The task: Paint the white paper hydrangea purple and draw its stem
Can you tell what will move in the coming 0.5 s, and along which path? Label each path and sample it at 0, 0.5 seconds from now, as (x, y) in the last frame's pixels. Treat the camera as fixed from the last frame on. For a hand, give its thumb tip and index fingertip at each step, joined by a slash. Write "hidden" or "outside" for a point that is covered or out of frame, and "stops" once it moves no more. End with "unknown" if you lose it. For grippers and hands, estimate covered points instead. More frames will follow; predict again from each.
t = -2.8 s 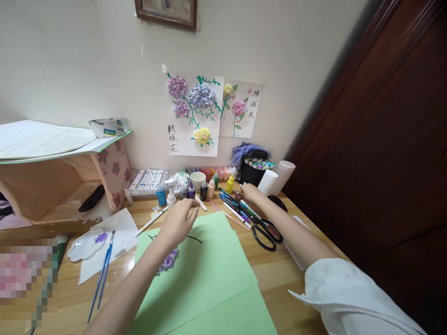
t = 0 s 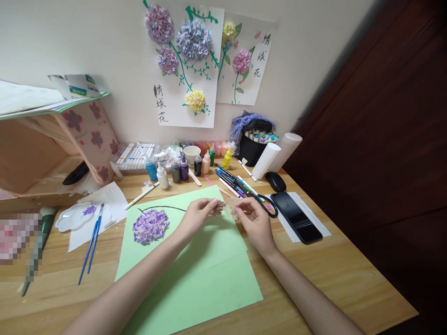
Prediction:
left hand: (222, 197)/(221, 205) (227, 205)/(224, 209)
right hand: (235, 207)/(235, 208) (228, 212)/(224, 201)

